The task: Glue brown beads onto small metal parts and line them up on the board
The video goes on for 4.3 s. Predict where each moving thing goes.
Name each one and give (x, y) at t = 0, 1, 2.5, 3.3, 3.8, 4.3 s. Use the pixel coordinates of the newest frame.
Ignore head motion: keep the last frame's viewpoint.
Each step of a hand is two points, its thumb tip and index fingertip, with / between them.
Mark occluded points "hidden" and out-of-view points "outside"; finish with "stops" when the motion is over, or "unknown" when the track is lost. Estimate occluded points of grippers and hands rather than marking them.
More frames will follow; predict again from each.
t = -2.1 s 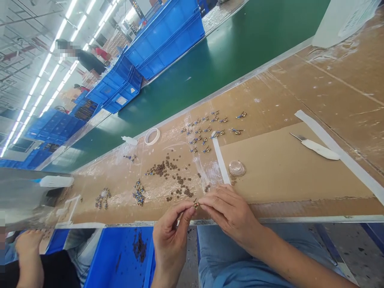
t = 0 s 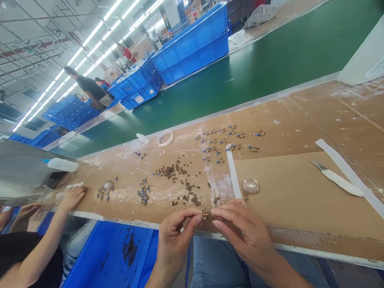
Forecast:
small blue and gold metal part: (205, 214) (197, 150) stops
small blue and gold metal part: hidden hidden hidden hidden (143, 196) (161, 197)
left hand: (200, 215)/(202, 215) (183, 156)/(185, 159) (203, 225)/(207, 217) (139, 199)/(142, 198) (141, 195)/(139, 193) (158, 192)/(161, 195)

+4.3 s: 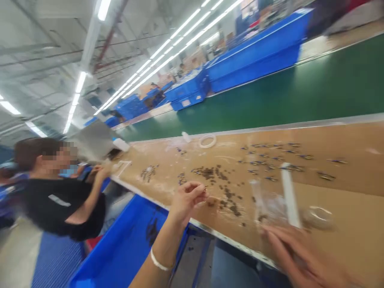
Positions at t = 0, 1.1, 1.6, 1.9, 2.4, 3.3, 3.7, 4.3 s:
small blue and gold metal part: (206, 189) (296, 199) (304, 198) (303, 199) (234, 203) (242, 217) (243, 216) (255, 225)
left hand: (206, 183)/(204, 187) (312, 203)/(314, 203) (328, 202)/(331, 205) (329, 202)/(332, 206) (241, 209)/(239, 203) (245, 219)/(249, 217) (245, 220)/(250, 218) (259, 228)/(253, 222)
right hand: (276, 243)/(268, 233) (288, 235)/(278, 243) (287, 231)/(280, 240) (288, 231)/(281, 239) (292, 236)/(282, 236) (288, 235)/(278, 234) (286, 234)/(277, 234) (280, 234)/(270, 230)

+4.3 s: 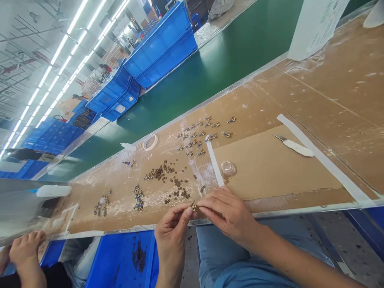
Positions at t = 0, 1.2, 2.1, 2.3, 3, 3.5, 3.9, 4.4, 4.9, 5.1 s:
small blue and gold metal part: (194, 206) (178, 145) stops
small blue and gold metal part: hidden hidden hidden hidden hidden hidden hidden (140, 187) (158, 181) (182, 179)
left hand: (193, 209)/(191, 206) (155, 163)/(156, 165) (165, 210)/(168, 204) (164, 209)/(167, 204) (183, 211)/(187, 208) (189, 216)/(188, 208) (137, 199)/(140, 196) (141, 185)/(140, 188) (156, 183)/(157, 179) (180, 181)/(178, 179)
right hand: (202, 206)/(198, 207) (205, 205)/(196, 203) (204, 209)/(196, 209) (204, 209)/(195, 209) (204, 207)/(195, 207) (203, 207)/(194, 208) (202, 212)/(195, 210) (200, 214)/(194, 210) (203, 207)/(194, 206) (204, 204)/(197, 206)

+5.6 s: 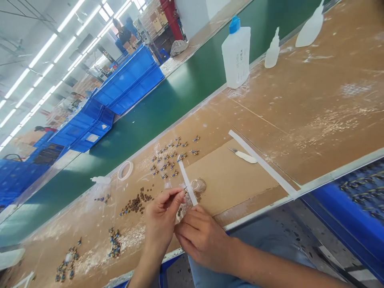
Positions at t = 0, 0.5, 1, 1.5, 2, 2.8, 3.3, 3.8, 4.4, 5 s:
small blue and gold metal part: (185, 190) (190, 184) (189, 186) (162, 236) (167, 234) (168, 232) (162, 192) (162, 184) stops
left hand: (184, 193)/(184, 191) (187, 188)/(190, 188) (185, 191)/(188, 190) (160, 241)/(160, 238) (163, 239)/(165, 238) (165, 238)/(168, 237) (159, 193)/(160, 193) (144, 234)/(148, 232) (153, 245)/(157, 241) (163, 255)/(164, 243)
right hand: (179, 231)/(179, 239) (180, 229)/(184, 237) (181, 228)/(182, 238) (180, 234)/(174, 236) (180, 233)/(174, 235) (180, 233)/(174, 236) (180, 234)/(171, 238) (179, 239)/(170, 241) stops

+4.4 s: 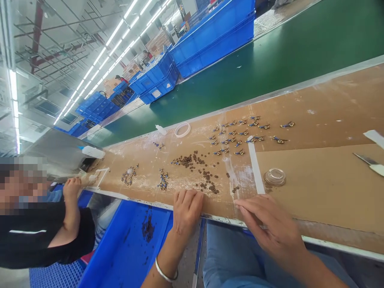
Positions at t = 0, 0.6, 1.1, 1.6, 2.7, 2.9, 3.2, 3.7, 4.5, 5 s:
small blue and gold metal part: hidden hidden hidden (166, 185) (242, 174) (254, 167) (269, 164) (274, 164) (210, 196) (212, 196)
left hand: (201, 196)/(205, 195) (207, 208)/(210, 200) (182, 195)/(184, 190) (166, 187)/(168, 188) (246, 173)/(235, 171) (253, 169)/(246, 166) (266, 166)/(263, 165) (271, 166)/(271, 166) (209, 198)/(206, 197) (210, 198)/(210, 198)
right hand: (244, 207)/(236, 204) (242, 207)/(234, 204) (242, 210)/(234, 206) (241, 214)/(234, 207) (248, 204)/(239, 205) (249, 202)/(240, 205) (249, 200)/(244, 209) (251, 199)/(245, 208) (248, 204)/(241, 202) (249, 204)/(242, 203)

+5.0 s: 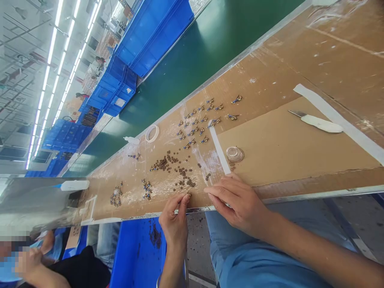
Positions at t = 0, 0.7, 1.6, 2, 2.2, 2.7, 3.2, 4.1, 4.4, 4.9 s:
small blue and gold metal part: (190, 194) (192, 195) (216, 133) stops
small blue and gold metal part: hidden hidden hidden hidden hidden (142, 182) (196, 166) (225, 148) (226, 147) (198, 164)
left hand: (187, 196)/(188, 196) (190, 197)/(191, 198) (197, 135)/(200, 136) (140, 185)/(143, 185) (141, 182)/(139, 182) (145, 173)/(143, 175) (198, 166)/(194, 163) (224, 152)/(221, 151) (226, 153)/(224, 151) (199, 167)/(195, 163)
right hand: (212, 194)/(206, 195) (211, 193)/(204, 194) (209, 194)/(201, 197) (206, 205)/(198, 201) (205, 206)/(198, 202) (208, 199)/(199, 199) (209, 194)/(203, 197) (211, 191)/(212, 198) (212, 190)/(213, 198) (214, 191)/(208, 195)

